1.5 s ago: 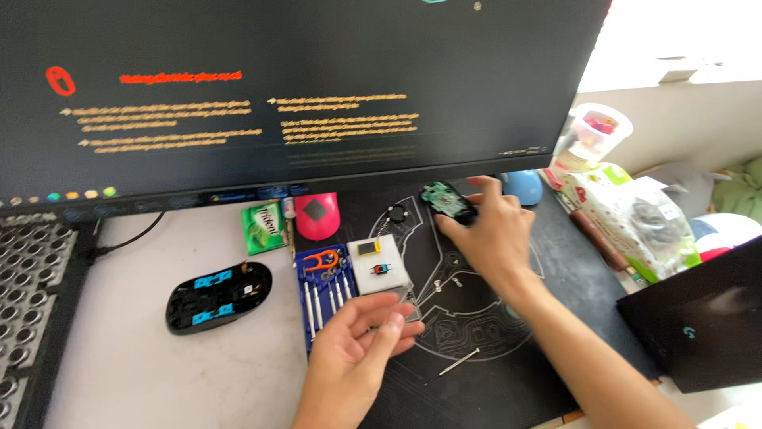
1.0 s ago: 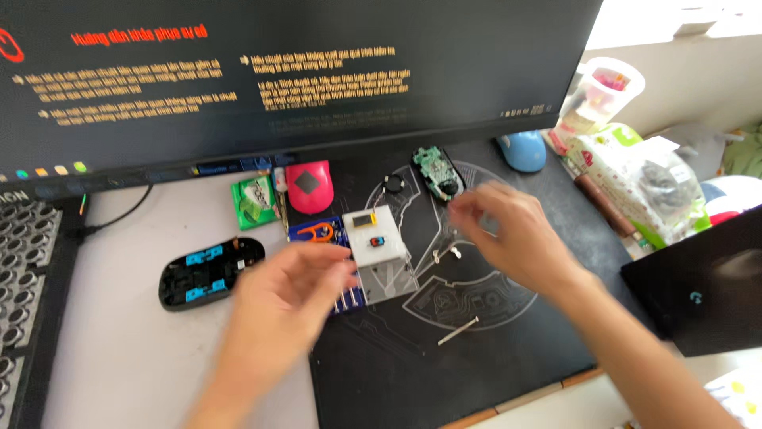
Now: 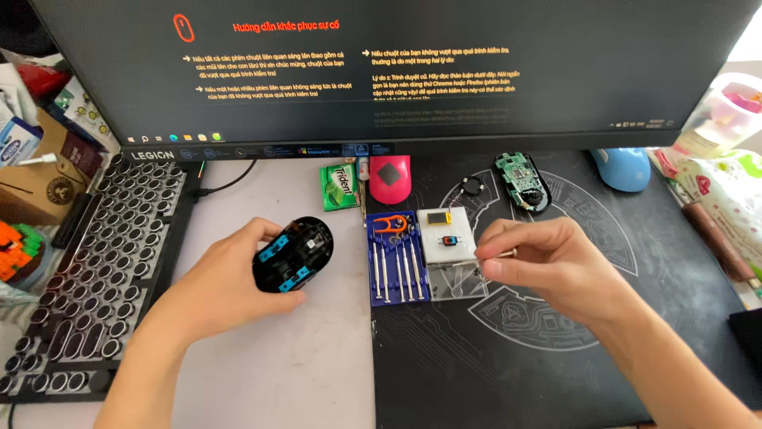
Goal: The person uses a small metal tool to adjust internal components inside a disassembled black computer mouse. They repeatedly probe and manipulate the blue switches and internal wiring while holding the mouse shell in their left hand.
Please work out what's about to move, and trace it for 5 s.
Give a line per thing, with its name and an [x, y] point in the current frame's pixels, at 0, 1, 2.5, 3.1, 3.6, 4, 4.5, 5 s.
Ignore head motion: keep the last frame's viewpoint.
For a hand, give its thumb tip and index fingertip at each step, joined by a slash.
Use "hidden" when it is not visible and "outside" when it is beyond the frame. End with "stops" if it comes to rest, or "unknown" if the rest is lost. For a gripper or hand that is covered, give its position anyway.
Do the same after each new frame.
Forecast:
black mouse shell with blue switches: [293, 255] [403, 265] [380, 275] [382, 275] [381, 275] [381, 276] [389, 280] [399, 285]
small silver screwdriver: [498, 255] [480, 328] [492, 276] [459, 317] [455, 319] [455, 318] [446, 308] [445, 303]
left hand: [297, 301]/[288, 247] [360, 234]/[400, 226] [325, 238]/[417, 251] [320, 242]/[418, 259] [320, 243]/[416, 255] [322, 242]/[417, 255] [330, 247]/[426, 263] [342, 254]/[432, 270]
right hand: [487, 271]/[477, 258] [450, 289]/[456, 326] [490, 281]/[490, 281] [457, 318]/[457, 314] [449, 321]/[453, 311] [448, 316]/[452, 309] [441, 315]/[441, 305] [442, 308]/[441, 300]

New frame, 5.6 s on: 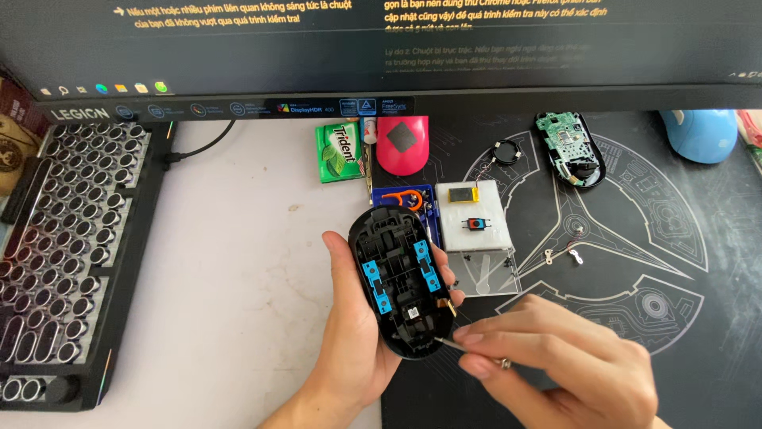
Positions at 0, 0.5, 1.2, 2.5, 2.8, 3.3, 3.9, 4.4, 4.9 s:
black mouse shell with blue switches: [400, 281] [395, 277] [377, 277] [404, 251] [469, 215] [492, 205] [500, 211] [507, 206] [498, 215]
small silver screwdriver: [473, 352] [468, 355] [460, 345] [466, 305] [515, 264] [517, 256] [544, 261] hidden hidden
left hand: [326, 234]/[444, 256] [318, 234]/[436, 246] [297, 265]/[417, 247] [335, 240]/[413, 211] [409, 174]/[502, 208] [455, 174]/[500, 196] [467, 184]/[500, 179] [483, 193]/[494, 165] [469, 189]/[497, 173]
right hand: [464, 349]/[468, 344] [458, 353]/[465, 346] [450, 344]/[462, 338] [479, 318]/[459, 301] [510, 277]/[504, 266] [520, 265]/[520, 271] [535, 263]/[524, 265] [529, 269]/[534, 279] [539, 267]/[556, 282]

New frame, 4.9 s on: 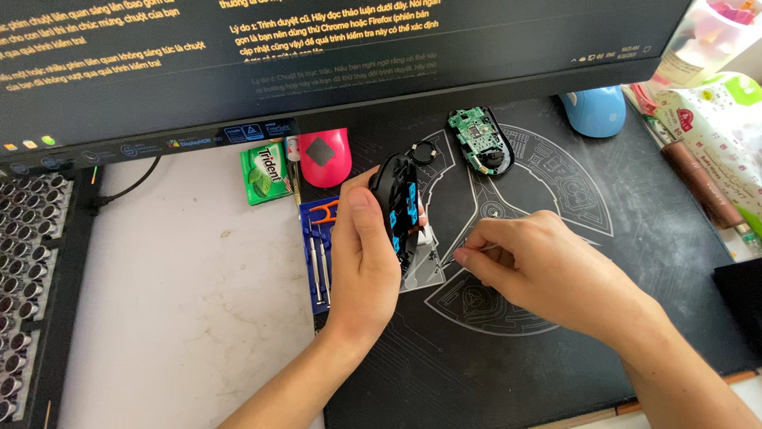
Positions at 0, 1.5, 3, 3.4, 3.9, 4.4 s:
black mouse shell with blue switches: [399, 214] [395, 212] [393, 194] [398, 201] [393, 204] [397, 211]
small silver screwdriver: hidden [438, 275] hidden hidden hidden [454, 270]
left hand: [362, 195]/[398, 176] [325, 189]/[418, 190] [360, 186]/[381, 164] [362, 188]/[386, 171] [357, 185]/[391, 184] [351, 190]/[351, 180]
right hand: [458, 256]/[477, 267] [424, 283]/[418, 272] [418, 270]/[432, 281] [423, 279]/[423, 277] [417, 283]/[416, 276] [428, 270]/[430, 262]

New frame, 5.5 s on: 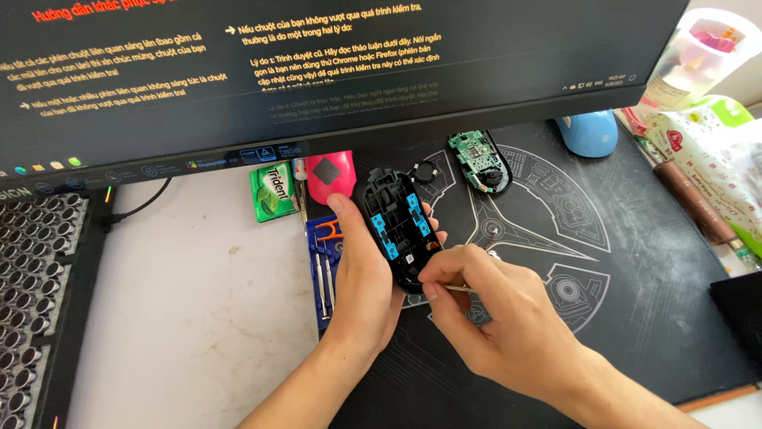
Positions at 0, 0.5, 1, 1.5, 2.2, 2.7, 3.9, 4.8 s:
black mouse shell with blue switches: [401, 230] [400, 230] [402, 231] [400, 229] [394, 227] [382, 224] [397, 232] [390, 225]
small silver screwdriver: [454, 287] [455, 288] [453, 288] [455, 286] [463, 300] [482, 255] [444, 276] [452, 267]
left hand: [330, 197]/[428, 205] [333, 201]/[427, 205] [355, 209]/[409, 199] [357, 214]/[391, 186] [325, 205]/[422, 206] [309, 197]/[412, 197] [327, 200]/[424, 202] [318, 197]/[423, 203]
right hand: [437, 290]/[434, 288] [440, 292]/[439, 289] [437, 290]/[434, 280] [430, 292]/[436, 274] [429, 296]/[429, 288] [460, 262]/[431, 244] [427, 281]/[435, 278] [442, 271]/[430, 262]

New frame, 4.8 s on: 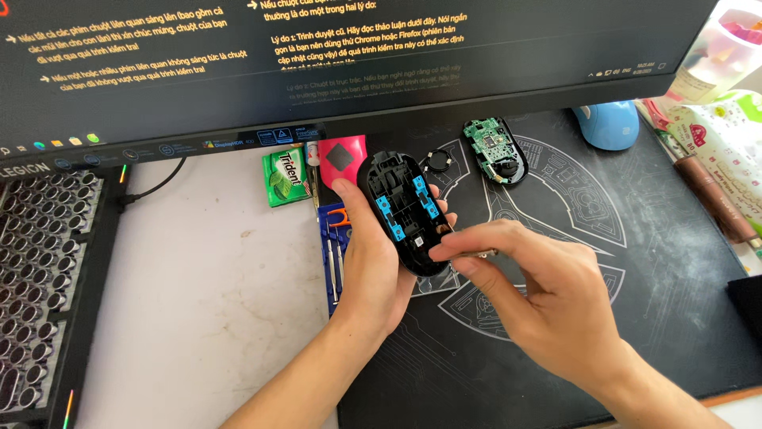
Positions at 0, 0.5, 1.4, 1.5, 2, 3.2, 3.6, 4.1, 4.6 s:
black mouse shell with blue switches: [405, 212] [407, 213] [400, 210] [400, 209] [456, 217] [366, 252] stops
small silver screwdriver: [469, 255] [459, 266] [459, 269] [460, 268] [505, 235] [465, 276] [456, 284] [454, 278] [456, 277]
left hand: [334, 182]/[438, 190] [336, 184]/[434, 181] [326, 184]/[429, 182] [326, 183]/[429, 180] [457, 261]/[461, 174] [289, 218]/[404, 223] [285, 219]/[404, 222] [286, 221]/[404, 223] [281, 225]/[401, 228]
right hand: [458, 258]/[446, 249] [448, 270]/[440, 267] [445, 274]/[438, 269] [447, 272]/[442, 269] [496, 239]/[497, 238] [450, 279]/[458, 275] [438, 286]/[449, 281] [438, 280]/[444, 274] [443, 274]/[449, 274]

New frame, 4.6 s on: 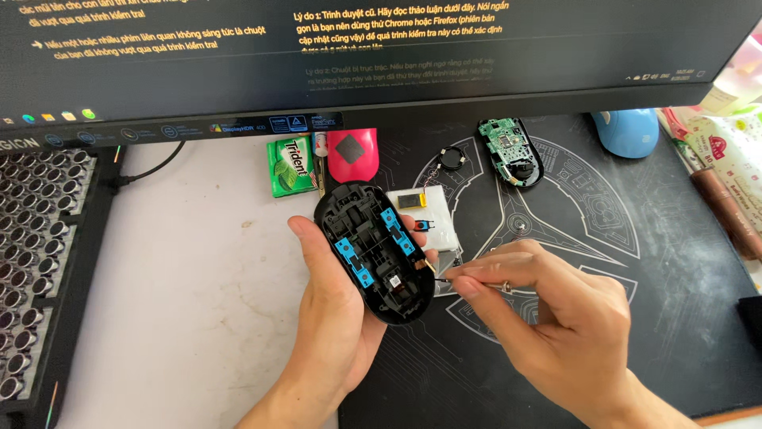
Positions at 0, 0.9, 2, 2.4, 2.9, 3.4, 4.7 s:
black mouse shell with blue switches: [375, 253] [378, 257] [381, 255] [384, 256] [380, 256] [382, 255] [406, 271]
small silver screwdriver: [476, 284] [463, 285] [444, 280] [450, 279] [449, 278] [442, 281] [452, 296]
left hand: [290, 218]/[414, 227] [311, 246]/[409, 227] [319, 235]/[417, 227] [328, 234]/[407, 226] [320, 235]/[413, 230] [323, 234]/[418, 227] [370, 264]/[407, 225]
right hand: [462, 280]/[468, 279] [453, 286]/[454, 287] [460, 282]/[439, 260] [462, 285]/[452, 264] [462, 284]/[451, 264] [453, 282]/[437, 259] [438, 294]/[433, 295]

